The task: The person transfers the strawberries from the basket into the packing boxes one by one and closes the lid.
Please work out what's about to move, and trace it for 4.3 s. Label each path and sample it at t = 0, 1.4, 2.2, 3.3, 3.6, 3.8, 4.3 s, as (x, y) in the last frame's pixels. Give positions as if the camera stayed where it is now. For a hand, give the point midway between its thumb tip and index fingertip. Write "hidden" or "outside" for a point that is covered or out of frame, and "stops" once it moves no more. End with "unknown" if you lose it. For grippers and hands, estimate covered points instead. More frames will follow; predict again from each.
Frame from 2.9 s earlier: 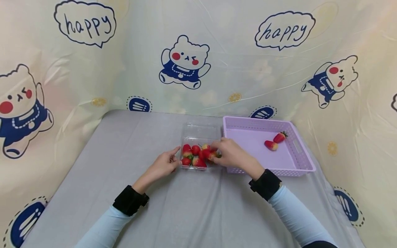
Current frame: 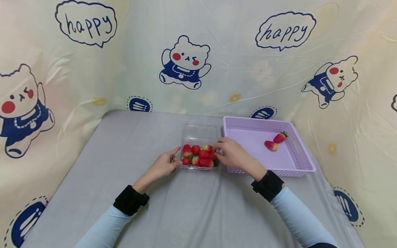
right hand: (208, 154) (237, 143) (250, 141) (264, 146) (264, 146) (264, 145) (264, 148)

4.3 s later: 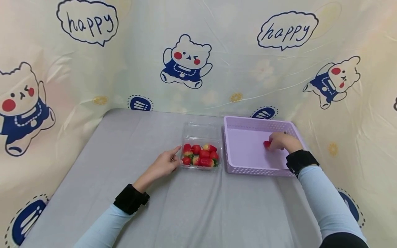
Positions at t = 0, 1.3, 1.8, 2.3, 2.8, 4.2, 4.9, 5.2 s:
red strawberry with pale base: (267, 144) (266, 149) (265, 150) (262, 147) (259, 146) (246, 144) (239, 144) (235, 145)
right hand: (264, 148) (264, 151) (264, 151) (259, 148) (254, 148) (239, 147) (232, 147) (229, 147)

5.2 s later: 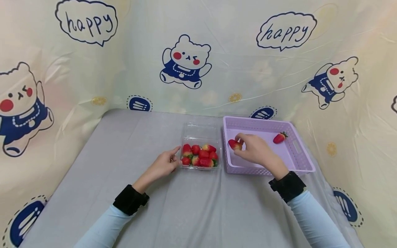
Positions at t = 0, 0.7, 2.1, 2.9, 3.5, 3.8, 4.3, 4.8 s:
red strawberry with pale base: (234, 145) (227, 146) (205, 155) (199, 156) (197, 154) stops
right hand: (229, 147) (221, 148) (200, 157) (193, 157) (192, 157) (192, 156) (192, 158) (196, 156)

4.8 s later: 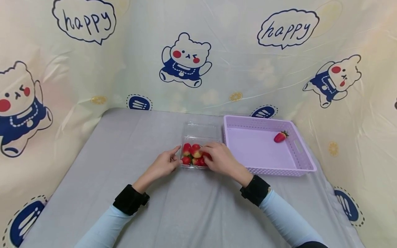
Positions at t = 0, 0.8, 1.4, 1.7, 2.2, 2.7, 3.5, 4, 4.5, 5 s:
right hand: (196, 155) (221, 140) (241, 135) (245, 134) (252, 132) (257, 135) (266, 134) (271, 137) stops

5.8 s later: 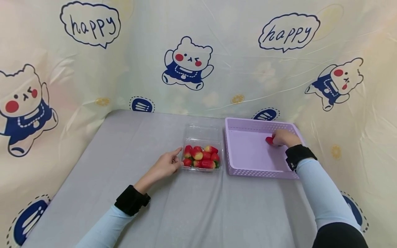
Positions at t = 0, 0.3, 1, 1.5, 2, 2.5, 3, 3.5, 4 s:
red strawberry with green leaves: (270, 141) (269, 142) (266, 142) (261, 139) (259, 138) (256, 137) (251, 138) (248, 137) (243, 138)
right hand: (268, 143) (265, 144) (263, 144) (257, 141) (255, 140) (251, 138) (247, 139) (243, 138) (239, 140)

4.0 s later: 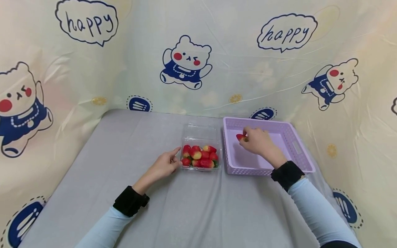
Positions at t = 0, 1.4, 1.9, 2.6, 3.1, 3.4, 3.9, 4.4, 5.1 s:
red strawberry with green leaves: (241, 138) (231, 140) (226, 143) (218, 145) (213, 148) (210, 150) (208, 152) stops
right hand: (237, 139) (226, 141) (219, 145) (213, 147) (209, 149) (205, 152) (202, 154) (208, 150) (211, 154)

